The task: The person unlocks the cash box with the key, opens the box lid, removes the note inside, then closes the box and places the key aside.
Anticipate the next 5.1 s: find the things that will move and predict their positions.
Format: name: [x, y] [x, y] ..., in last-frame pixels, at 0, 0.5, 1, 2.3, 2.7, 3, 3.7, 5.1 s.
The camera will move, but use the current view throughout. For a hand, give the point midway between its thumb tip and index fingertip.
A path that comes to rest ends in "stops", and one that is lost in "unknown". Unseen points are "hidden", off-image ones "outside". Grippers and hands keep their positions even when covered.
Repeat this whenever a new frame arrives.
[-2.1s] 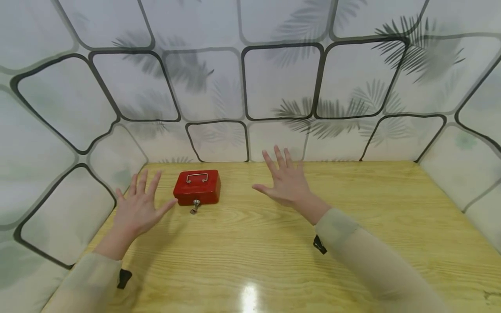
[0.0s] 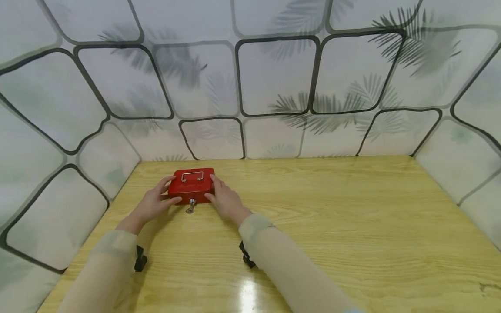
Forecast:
red metal cash box: [192, 186] [193, 186] [207, 187] [254, 187] [267, 190] [277, 193] [285, 197] [284, 197]
bunch of small silver keys: [191, 206] [192, 206] [207, 207] [254, 207] [266, 211] [274, 215] [283, 220] [282, 221]
left hand: [179, 187] [180, 187] [192, 188] [237, 189] [249, 192] [258, 194] [266, 197] [270, 192]
right hand: [209, 184] [210, 184] [223, 183] [271, 186] [284, 191] [294, 195] [303, 199] [303, 199]

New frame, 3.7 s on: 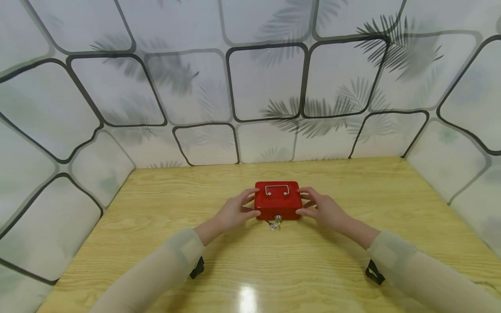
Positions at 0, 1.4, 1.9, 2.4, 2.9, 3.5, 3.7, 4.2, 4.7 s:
right hand: [296, 201] [296, 201] [299, 199] [283, 226] [278, 227] [278, 226] [278, 226] [279, 225] [286, 221]

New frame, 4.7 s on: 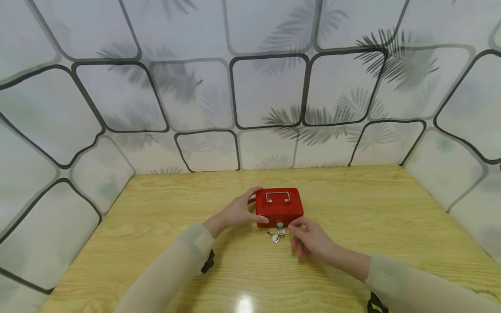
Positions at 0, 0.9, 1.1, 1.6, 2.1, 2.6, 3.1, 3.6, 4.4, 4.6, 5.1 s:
right hand: [288, 227] [292, 203] [289, 205] [289, 206] [289, 206] [289, 201] [289, 193] [291, 184] [290, 173] stops

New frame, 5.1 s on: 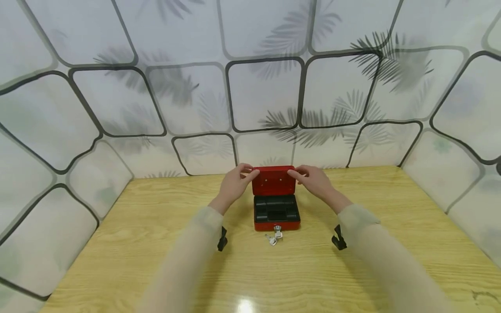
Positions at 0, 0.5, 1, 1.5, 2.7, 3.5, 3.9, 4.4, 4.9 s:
black plastic coin tray: [276, 209] [276, 209] [276, 209] [275, 210] [276, 210] [287, 202] [309, 202] [327, 188] [326, 182]
left hand: [256, 170] [250, 202] [258, 208] stops
right hand: [290, 173] [293, 196] [273, 208] [271, 214] [272, 213] [288, 206] [310, 205] [328, 191] [325, 184]

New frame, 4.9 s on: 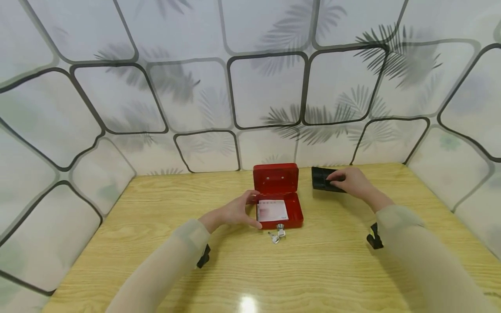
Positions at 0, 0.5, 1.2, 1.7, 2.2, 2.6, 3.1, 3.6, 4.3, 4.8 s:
right hand: [328, 182] [321, 183] [318, 183] [315, 185] [286, 200] [274, 203] [271, 208] [271, 210] [271, 210] [270, 204]

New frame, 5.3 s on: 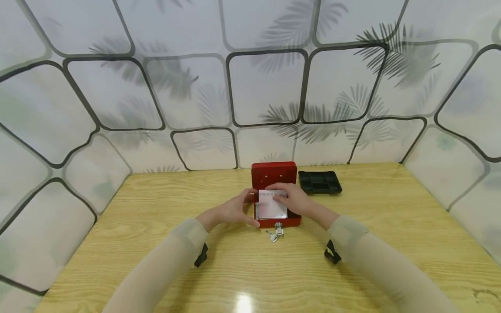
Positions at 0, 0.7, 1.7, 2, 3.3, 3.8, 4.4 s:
folded pink banknote: [272, 204] [291, 196] [331, 206] [330, 211] [327, 217] stops
right hand: [269, 194] [288, 186] [326, 194] [325, 199] [319, 201] [290, 198] [272, 204]

